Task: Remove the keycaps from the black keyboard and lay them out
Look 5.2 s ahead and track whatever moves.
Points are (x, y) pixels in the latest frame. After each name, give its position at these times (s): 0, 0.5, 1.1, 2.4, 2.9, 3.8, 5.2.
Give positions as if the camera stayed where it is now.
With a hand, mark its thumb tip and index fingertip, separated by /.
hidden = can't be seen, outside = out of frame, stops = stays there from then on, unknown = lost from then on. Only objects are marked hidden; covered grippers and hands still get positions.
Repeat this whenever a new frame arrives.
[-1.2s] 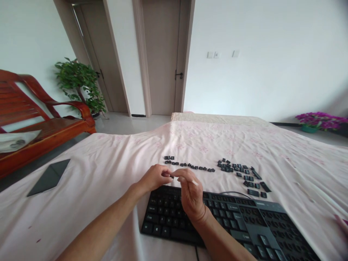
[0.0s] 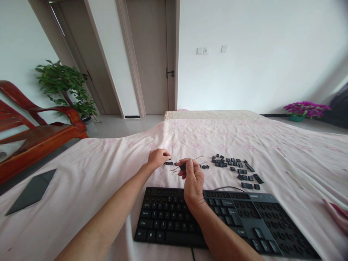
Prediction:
wire keycap puller: (184, 167) (172, 181) (159, 193) (190, 165) (188, 165) (174, 186) (191, 175)
left hand: (170, 157)/(170, 157) (167, 164)/(170, 162) (170, 201)/(165, 198) (172, 159)/(173, 158) (173, 157)/(172, 157) (168, 191)/(171, 189) (173, 165)/(175, 163)
right hand: (190, 159)/(181, 162) (172, 173)/(164, 182) (158, 191)/(157, 201) (197, 158)/(188, 161) (195, 158)/(186, 162) (174, 180)/(170, 193) (196, 171)/(186, 174)

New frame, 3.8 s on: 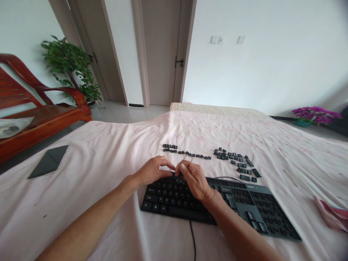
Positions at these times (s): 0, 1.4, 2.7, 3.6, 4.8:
wire keycap puller: (181, 169) (197, 161) (190, 170) (186, 177) (203, 159)
left hand: (174, 173)/(176, 172) (178, 153)/(180, 151) (179, 146)/(181, 143) (184, 183)/(182, 181) (182, 149)/(184, 147)
right hand: (182, 163)/(176, 174) (202, 158)/(192, 160) (191, 163)/(185, 172) (187, 172)/(183, 182) (210, 156)/(199, 158)

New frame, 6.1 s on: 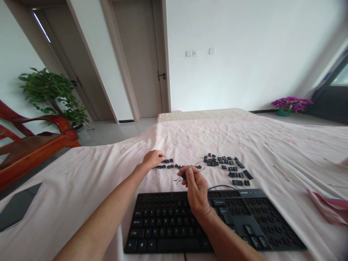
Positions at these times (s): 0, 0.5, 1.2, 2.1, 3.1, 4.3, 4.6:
wire keycap puller: (184, 175) (184, 175) (182, 189) (184, 203) (194, 181) (182, 202) (186, 202)
left hand: (164, 159)/(165, 159) (163, 161)/(165, 160) (166, 168)/(170, 167) (183, 205)/(180, 203) (176, 158)/(176, 159) (184, 207)/(185, 202) (186, 208)/(185, 203)
right hand: (189, 167)/(181, 172) (189, 167)/(181, 172) (182, 178)/(177, 187) (182, 198)/(177, 208) (197, 175)/(189, 180) (182, 200)/(179, 210) (186, 198)/(183, 207)

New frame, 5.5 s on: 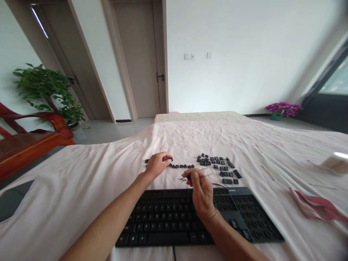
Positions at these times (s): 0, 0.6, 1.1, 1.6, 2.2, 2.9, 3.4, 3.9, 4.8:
wire keycap puller: (190, 177) (190, 177) (185, 187) (181, 195) (188, 193) (198, 175) (196, 175) (191, 192) (194, 199)
black keycap: hidden hidden hidden hidden (182, 194) (178, 160) (177, 162) stops
left hand: (170, 162)/(173, 159) (174, 161)/(175, 160) (178, 180)/(183, 178) (183, 203)/(178, 200) (183, 197)/(182, 193) (178, 159)/(178, 160) (177, 160)/(177, 159) (188, 194)/(189, 190) (187, 192)/(189, 192)
right hand: (194, 172)/(186, 175) (195, 172)/(186, 176) (185, 181)/(181, 194) (181, 190)/(178, 201) (192, 184)/(184, 193) (205, 168)/(194, 173) (201, 167)/(192, 173) (193, 187)/(188, 198) (192, 194)/(184, 196)

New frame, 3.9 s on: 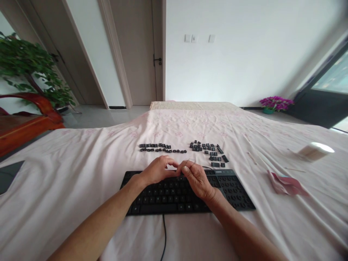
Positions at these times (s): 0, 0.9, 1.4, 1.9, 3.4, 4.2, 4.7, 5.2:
wire keycap puller: (182, 170) (184, 176) (195, 160) (195, 160) (192, 174) (199, 162) (197, 170) (191, 173)
black keycap: hidden (172, 170) (174, 144) (172, 145) (173, 147) hidden hidden hidden
black keycap: hidden hidden hidden hidden (181, 169) (178, 146) stops
left hand: (179, 173)/(180, 170) (179, 172)/(180, 172) (173, 144)/(174, 144) (175, 146)/(174, 146) (182, 173)/(183, 170) (178, 147)/(178, 147) (180, 151)/(184, 148) (190, 182)/(185, 179)
right hand: (183, 166)/(179, 175) (182, 172)/(175, 174) (198, 155)/(190, 157) (199, 154)/(190, 157) (191, 171)/(184, 172) (202, 158)/(194, 160) (200, 163)/(193, 172) (192, 169)/(187, 179)

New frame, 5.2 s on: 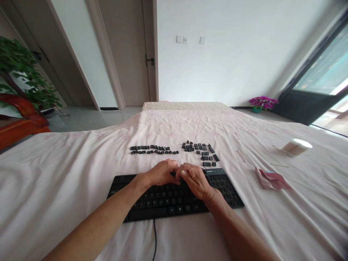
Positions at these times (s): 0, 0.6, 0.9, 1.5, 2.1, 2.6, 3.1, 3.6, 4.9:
wire keycap puller: (181, 174) (187, 174) (190, 170) (197, 162) (197, 163) (200, 170) (192, 176) (187, 172) (195, 175)
black keycap: hidden (177, 174) (179, 169) (172, 146) (170, 148) stops
left hand: (181, 183)/(176, 180) (181, 179)/(178, 178) (181, 174)/(181, 171) (173, 144)/(177, 138) (173, 146)/(175, 145) (181, 157)/(184, 158) (188, 180)/(185, 180) (189, 180)/(184, 177) (183, 182)/(188, 177)
right hand: (181, 170)/(177, 180) (189, 168)/(182, 176) (192, 167)/(182, 170) (204, 154)/(195, 158) (203, 154)/(194, 158) (202, 161)/(197, 168) (185, 174)/(186, 178) (182, 169)/(185, 176) (196, 166)/(192, 175)

